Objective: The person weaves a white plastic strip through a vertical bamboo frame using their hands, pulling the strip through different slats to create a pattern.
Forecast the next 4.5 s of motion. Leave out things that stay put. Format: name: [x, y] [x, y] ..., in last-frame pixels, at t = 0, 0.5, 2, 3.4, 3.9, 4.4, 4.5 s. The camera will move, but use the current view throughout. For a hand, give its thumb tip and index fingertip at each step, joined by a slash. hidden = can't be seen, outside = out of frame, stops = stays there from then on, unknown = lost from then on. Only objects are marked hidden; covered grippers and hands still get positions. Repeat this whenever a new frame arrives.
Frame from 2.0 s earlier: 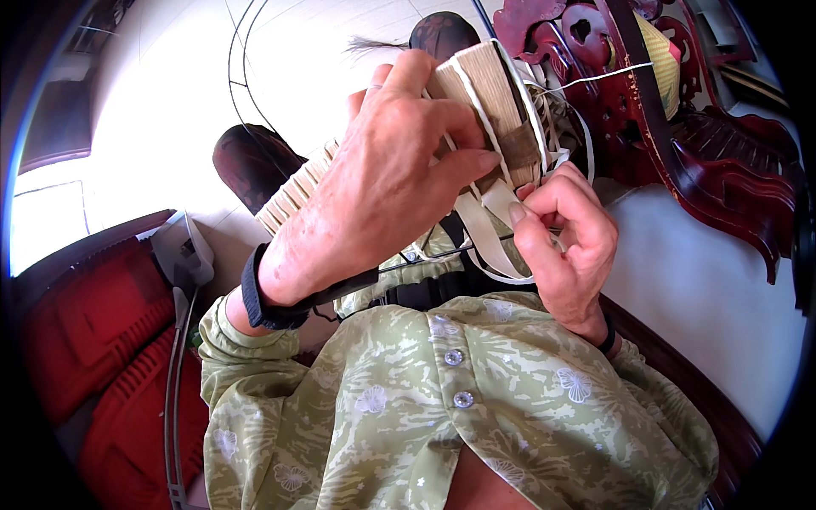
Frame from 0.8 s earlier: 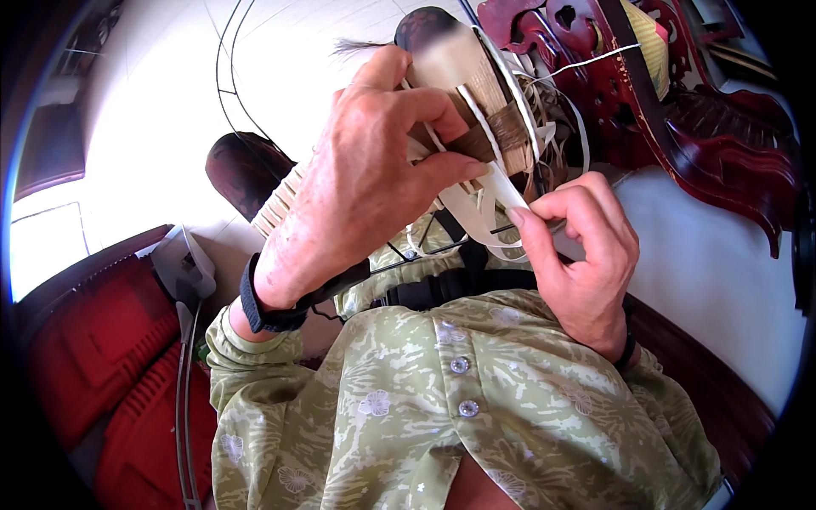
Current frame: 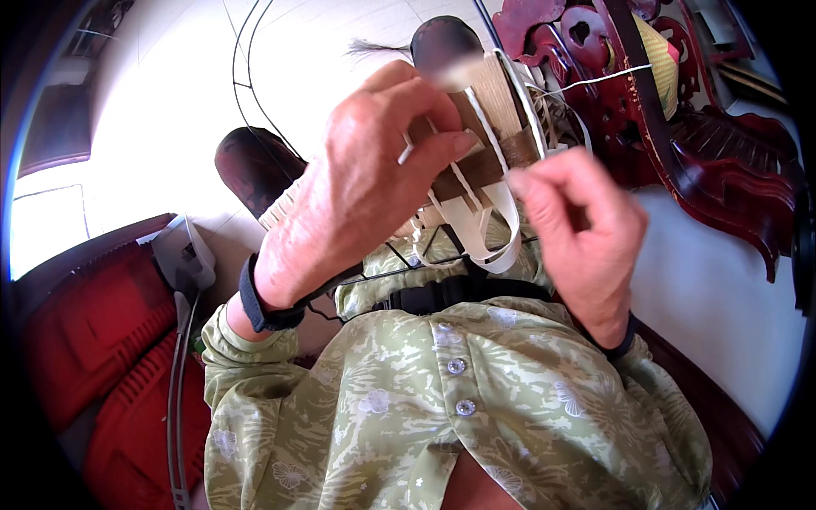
woven basket on black wire frame: [456, 159] [438, 181] [435, 180] [398, 190] [385, 186] [403, 168] [405, 168]
white plastic strip: [502, 210] [498, 204] [473, 72] [485, 191] [494, 185] stops
left hand: [456, 142]/[441, 133] [448, 118]/[436, 96] [467, 104]/[448, 104] [414, 130]/[432, 112] [398, 137]/[391, 112] [386, 151]/[379, 150] [393, 159]/[386, 159]
right hand: [518, 167]/[538, 179] [478, 120]/[476, 106] [463, 36]/[459, 30] [487, 201]/[519, 213] [499, 218]/[522, 240] [495, 218]/[516, 231] [495, 218]/[516, 231]

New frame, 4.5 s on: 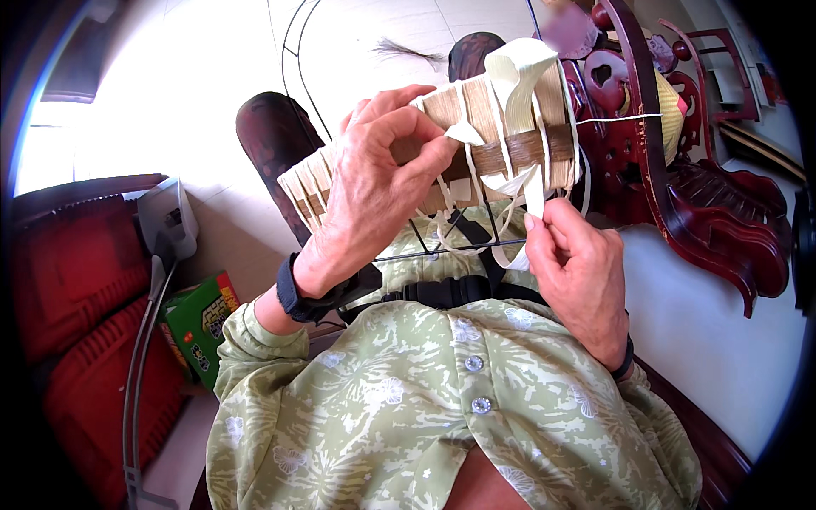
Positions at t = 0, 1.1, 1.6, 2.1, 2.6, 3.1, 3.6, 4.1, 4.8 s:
woven basket on black wire frame: [453, 159] [451, 172] [451, 168] [421, 93] [406, 105] [388, 115] [408, 123] [416, 139] [428, 139]
white plastic strip: [532, 189] [529, 198] [521, 67] [493, 39] [460, 93] [455, 181] [473, 194] [483, 227] [489, 213]
left hand: [444, 147]/[435, 147] [469, 118]/[437, 90] [497, 121]/[462, 107] [450, 9]/outside [365, 178]/[342, 152] [359, 226]/[347, 220] [419, 224]/[401, 220] [428, 268]/[400, 238] [430, 263]/[410, 236]
right hand: [528, 220]/[545, 235] [511, 239]/[540, 251] [604, 91]/[607, 76] [515, 85]/[518, 91] [460, 129]/[476, 155] [446, 231]/[456, 203] [497, 213]/[497, 190] [497, 222]/[517, 213] [560, 158]/[538, 146]

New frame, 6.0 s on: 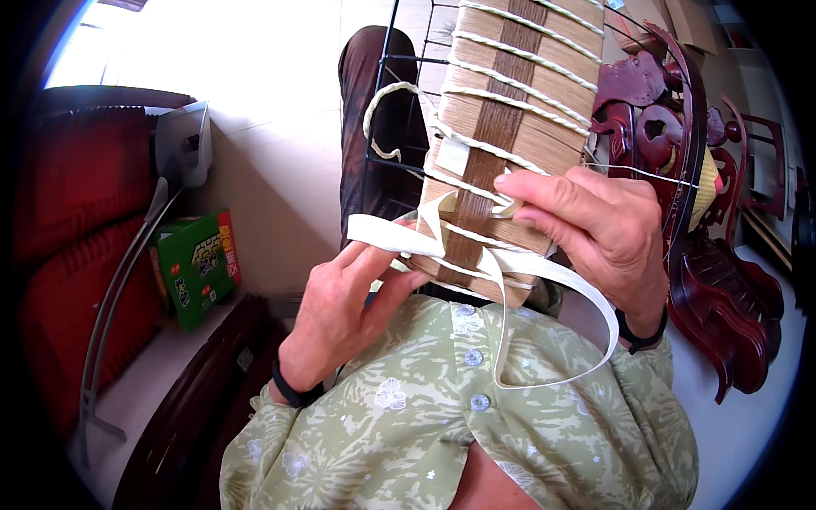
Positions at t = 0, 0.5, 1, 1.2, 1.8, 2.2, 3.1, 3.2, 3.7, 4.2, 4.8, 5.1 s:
woven basket on black wire frame: [500, 127] [508, 135] [496, 137] [499, 139] [513, 140] stops
white plastic strip: [513, 261] [517, 264] [505, 267] [503, 268] [501, 275] [512, 269] [524, 270] [523, 270] [521, 274] [533, 224] [549, 244] [548, 251]
left hand: [412, 280]/[407, 240] [442, 212]/[434, 197] [437, 210]/[441, 201] [435, 215]/[444, 205] [445, 217]/[452, 213] [446, 211]/[448, 207] [487, 238]/[511, 227] [489, 239]/[510, 228] [490, 244]/[510, 234] [504, 254]/[518, 232] [497, 251]/[509, 219] [493, 247]/[518, 223]
right hand: [525, 217]/[515, 178] [540, 215]/[529, 202] [526, 220]/[519, 214] [521, 221]/[527, 220] [524, 216]/[529, 217] [551, 197]/[532, 181] [537, 203]/[552, 201] [534, 203]/[553, 206] [545, 213]/[568, 231] [550, 231]/[564, 251] [566, 239]/[576, 231] [576, 246]/[573, 215]

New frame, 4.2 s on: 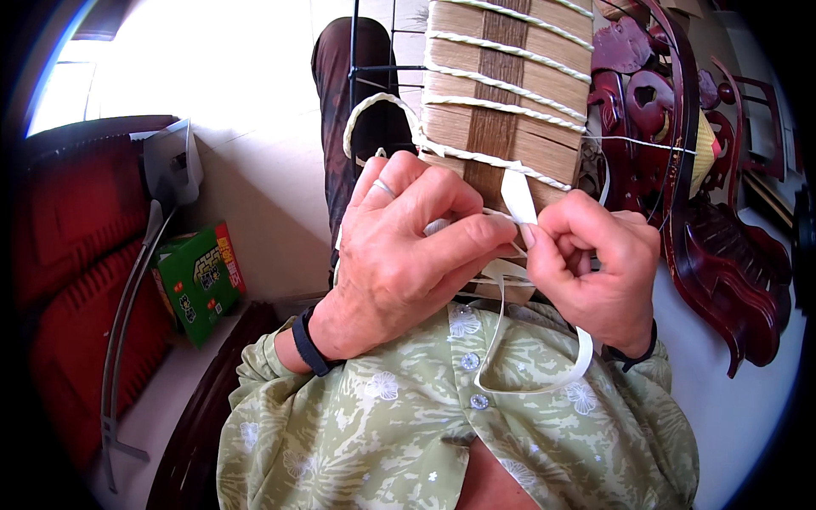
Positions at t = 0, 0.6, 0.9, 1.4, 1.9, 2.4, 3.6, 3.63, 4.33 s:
woven basket on black wire frame: [492, 127] [492, 127] [492, 127] [492, 127] [492, 127] [492, 127] [492, 127] [492, 127] [514, 113]
white plastic strip: [516, 210] [534, 231] [534, 239] [531, 240] [551, 242] [514, 232] [516, 238] stops
left hand: [485, 246]/[494, 224] [477, 243]/[483, 211] [471, 240]/[493, 214] [476, 230]/[476, 211] [489, 242]/[501, 219] [448, 197]/[450, 177] [464, 193]/[486, 165] [465, 192]/[492, 164] [477, 198]/[490, 173]
right hand: [531, 219]/[548, 239] [547, 226]/[557, 218] [561, 233]/[553, 200] [551, 219]/[573, 217] [570, 260]/[592, 258] [531, 199]/[545, 223] [535, 203]/[541, 190] [537, 204]/[544, 192] [554, 206]/[560, 207]

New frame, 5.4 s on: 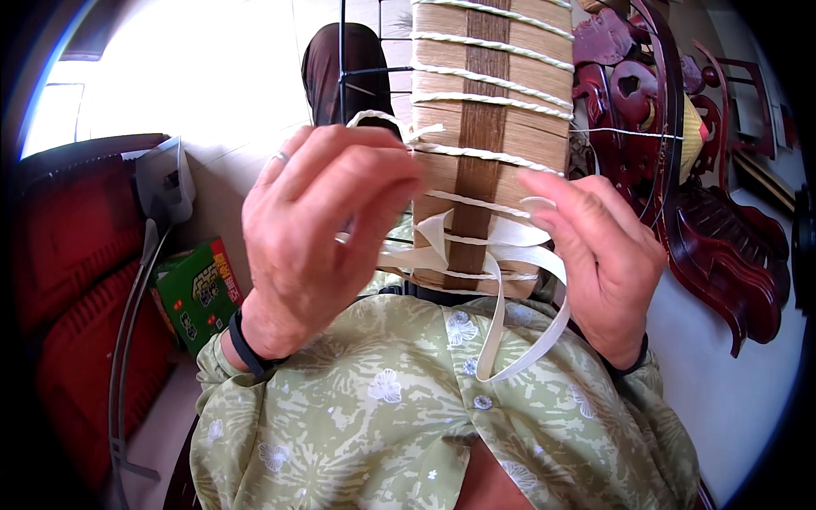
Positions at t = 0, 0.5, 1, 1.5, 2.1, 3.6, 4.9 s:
woven basket on black wire frame: [482, 127] [512, 128] [507, 111] [475, 126] [475, 126] [480, 131] [467, 129]
white plastic strip: [513, 235] [512, 234] [500, 232] [493, 225] [504, 226] [504, 221] [498, 256]
left hand: [396, 175]/[407, 160] [464, 183]/[493, 170] [460, 161]/[485, 155] [420, 177]/[411, 147] [445, 176]/[434, 159] [426, 180]/[413, 160] [413, 175]/[398, 168]
right hand: [532, 215]/[538, 178] [542, 206]/[548, 197] [524, 172]/[522, 169] [496, 176]/[508, 172] [528, 213]/[545, 211] [513, 228]/[533, 199] [500, 208]/[509, 176]

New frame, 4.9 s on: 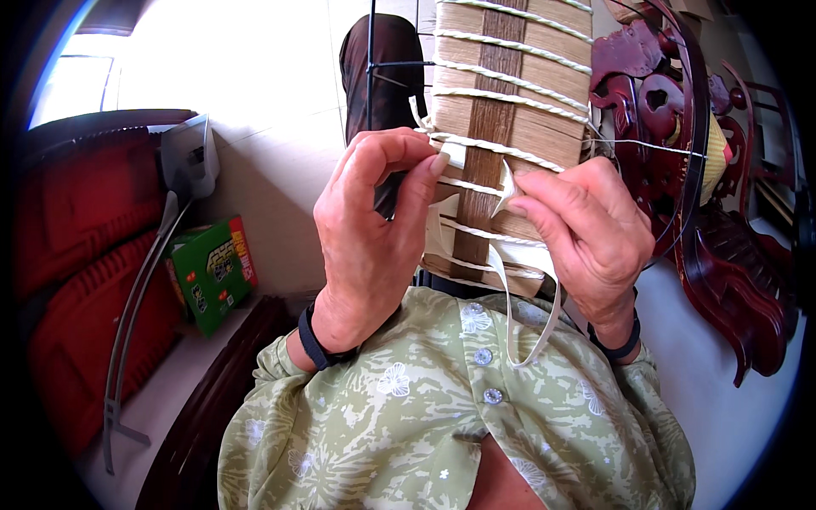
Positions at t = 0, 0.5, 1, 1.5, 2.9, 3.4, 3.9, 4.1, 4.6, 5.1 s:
woven basket on black wire frame: [492, 125] [493, 124] [488, 122] [487, 120] [483, 118] [484, 127] [487, 117] [512, 105] [520, 113] [491, 117]
white plastic strip: [513, 252] [515, 252] [509, 250] [504, 246] [540, 251] [558, 225] [545, 156] [545, 195] [520, 211] [473, 186]
left hand: [436, 165]/[422, 156] [449, 170]/[434, 166] [446, 160]/[430, 166] [438, 158]/[420, 160] [418, 167]/[404, 169] [524, 284]/[549, 268] [566, 282]/[580, 251] [522, 286]/[535, 241] [521, 273]/[546, 261] [384, 214]/[377, 204]
right hand: [518, 206]/[530, 172] [521, 207]/[535, 179] [513, 198]/[526, 173] [486, 369]/[492, 297] [631, 263]/[600, 206] [685, 272]/[608, 140] [553, 262]/[561, 238] [595, 265]/[600, 253] [603, 255]/[577, 246] [519, 270]/[523, 256]

